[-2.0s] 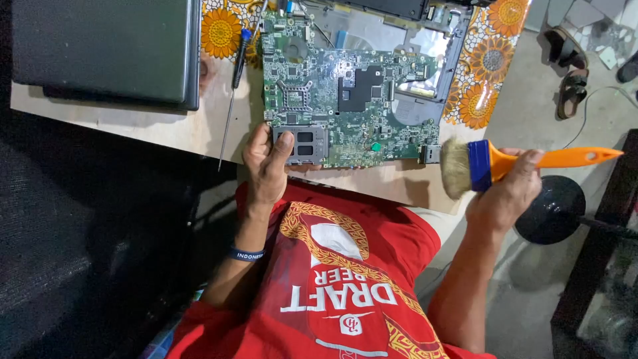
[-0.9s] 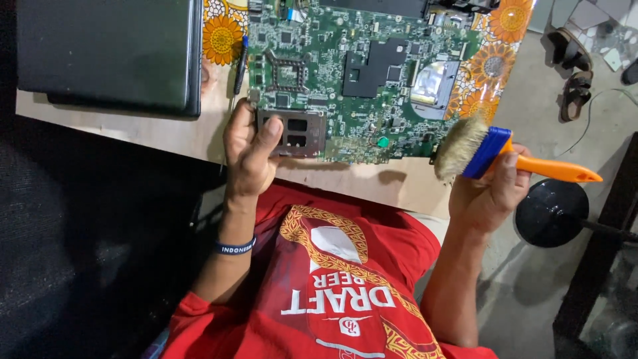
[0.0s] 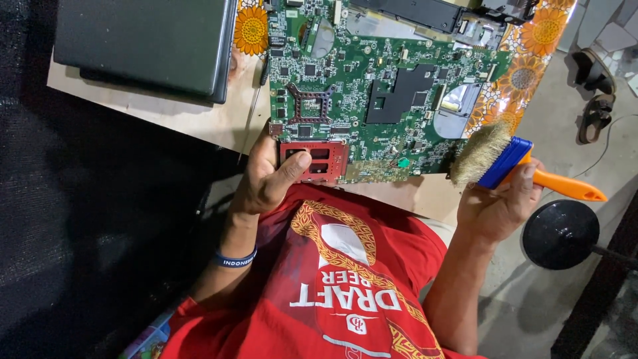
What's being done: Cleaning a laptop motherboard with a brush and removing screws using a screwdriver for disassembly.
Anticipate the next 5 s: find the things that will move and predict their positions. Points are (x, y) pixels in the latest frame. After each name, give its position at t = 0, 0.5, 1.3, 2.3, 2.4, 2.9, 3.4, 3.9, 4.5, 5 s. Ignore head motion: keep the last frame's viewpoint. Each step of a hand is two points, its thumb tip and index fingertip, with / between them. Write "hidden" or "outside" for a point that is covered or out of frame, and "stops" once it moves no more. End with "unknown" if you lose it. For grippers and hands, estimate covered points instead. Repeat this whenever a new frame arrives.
green laptop motherboard: (379, 104) (380, 103) (376, 103) (380, 107) (381, 108) (381, 112) (384, 110) (392, 101) (401, 86) (392, 76)
orange-handled paintbrush: (522, 172) (520, 171) (507, 172) (512, 181) (510, 180) (514, 174) (487, 165) (474, 159) (495, 166) (479, 157)
left hand: (305, 153)/(302, 109) (297, 152)/(308, 122) (292, 156)/(305, 139) (304, 159)/(317, 125) (305, 160)/(318, 125) (302, 162)/(316, 131) (298, 166)/(309, 131) (294, 184)/(307, 149) (325, 98)/(319, 109) (325, 90)/(314, 88)
right hand: (529, 169)/(528, 163) (525, 168)/(525, 163) (514, 167)/(505, 159) (505, 175)/(507, 171) (502, 174)/(506, 170) (516, 164)/(511, 166) (490, 159)/(478, 146) (473, 150)/(469, 128) (497, 156)/(488, 164) (477, 149)/(474, 140)

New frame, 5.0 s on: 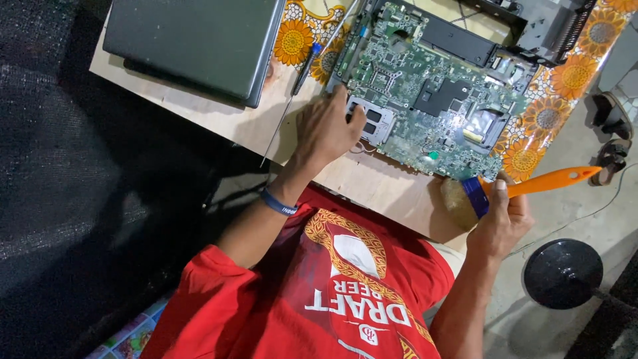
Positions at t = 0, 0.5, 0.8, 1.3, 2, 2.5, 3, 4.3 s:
orange-handled paintbrush: (503, 190) (501, 222) (491, 212) (467, 211) (454, 202) stops
black screwdriver with blue cap: (295, 93) (295, 93) (317, 87) (434, 121) (450, 55) (408, 37) (414, 43) (401, 39)
left hand: (360, 108)/(349, 105) (305, 98)/(294, 75) (301, 86)/(298, 79) (378, 115)/(387, 90) (376, 70)/(391, 62) (377, 92)/(387, 73) stops
right hand: (502, 183)/(500, 173) (506, 215)/(494, 221) (494, 207)/(509, 210) (475, 207)/(477, 210) (491, 48)/(520, 19) (457, 31)/(479, 10) (460, 35)/(481, 14) (452, 22)/(446, 54)

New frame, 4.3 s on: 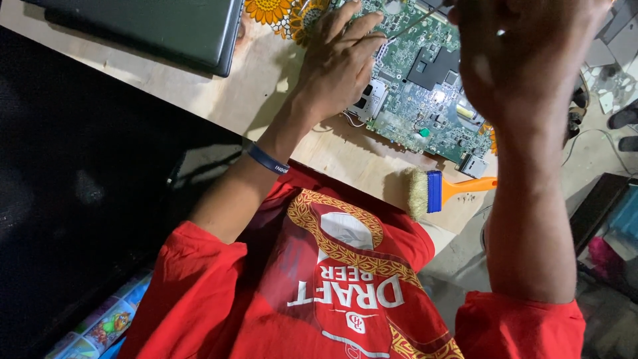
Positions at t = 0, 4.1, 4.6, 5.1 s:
black screwdriver with blue cap: (442, 7) (512, 10) (552, 47) (555, 60)
left hand: (367, 56)/(381, 40) (390, 31)/(406, 8) (397, 35)/(388, 20) (390, 26)/(384, 29)
right hand: outside/(465, 24) outside/(606, 58) (609, 37)/(637, 33) (614, 61)/outside

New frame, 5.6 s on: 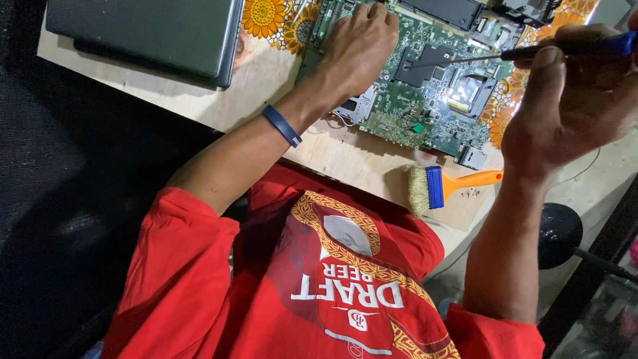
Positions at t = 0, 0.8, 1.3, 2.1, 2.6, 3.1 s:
black screwdriver with blue cap: (508, 55) (410, 50) (393, 51) (383, 46) (388, 38) (389, 32)
left hand: (379, 41)/(387, 20) (343, 52)/(345, 63) (351, 55)/(352, 71) (369, 67)/(382, 48) (376, 61)/(384, 52) (380, 55)/(377, 58)
right hand: (559, 48)/(621, 24) (437, 46)/(477, 13) (421, 44)/(450, 13) (413, 32)/(392, 35) (420, 7)/(428, 19) (458, 27)/(472, 57)

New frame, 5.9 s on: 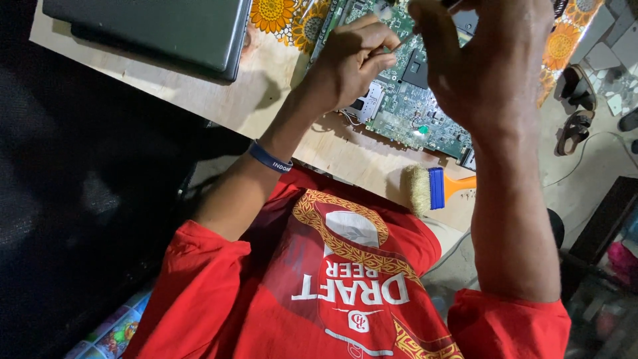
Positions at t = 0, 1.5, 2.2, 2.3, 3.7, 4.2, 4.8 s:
black screwdriver with blue cap: (420, 28) (527, 66) (527, 87) (530, 90) (523, 115) (530, 127) (519, 117)
left hand: (390, 57)/(385, 59) (362, 57)/(373, 69) (373, 61)/(383, 50) (375, 55)/(380, 55) (371, 62)/(378, 52) (369, 63)/(387, 57) (379, 66)/(377, 68)
right hand: outside/(440, 5) (584, 50)/outside (574, 75)/outside (579, 79)/outside (573, 115)/(613, 116) (588, 133)/(612, 134) (571, 120)/(601, 120)

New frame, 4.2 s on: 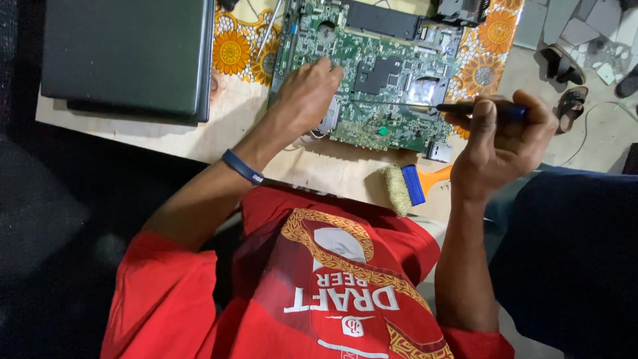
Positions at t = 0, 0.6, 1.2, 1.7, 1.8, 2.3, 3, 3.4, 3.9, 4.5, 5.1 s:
black screwdriver with blue cap: (444, 108) (439, 102) (445, 102) (438, 103) (439, 102) (438, 101) (441, 101) (436, 100) (434, 101) (436, 100) (371, 64)
left hand: (317, 84)/(333, 75) (328, 84)/(327, 86) (323, 92)/(328, 78) (322, 93)/(329, 76) (326, 92)/(332, 78) (325, 90)/(327, 77) (256, 74)/(263, 81) (251, 96)/(253, 87) (251, 110)/(253, 101) (240, 119)/(249, 95) (309, 87)/(316, 85)
right hand: (489, 102)/(513, 99) (480, 95)/(508, 90) (476, 93)/(504, 91) (482, 96)/(510, 89) (482, 93)/(511, 86) (483, 95)/(509, 88) (482, 94)/(512, 90) (480, 92)/(508, 89) (479, 91)/(504, 91) (482, 88)/(510, 88) (393, 48)/(416, 23)

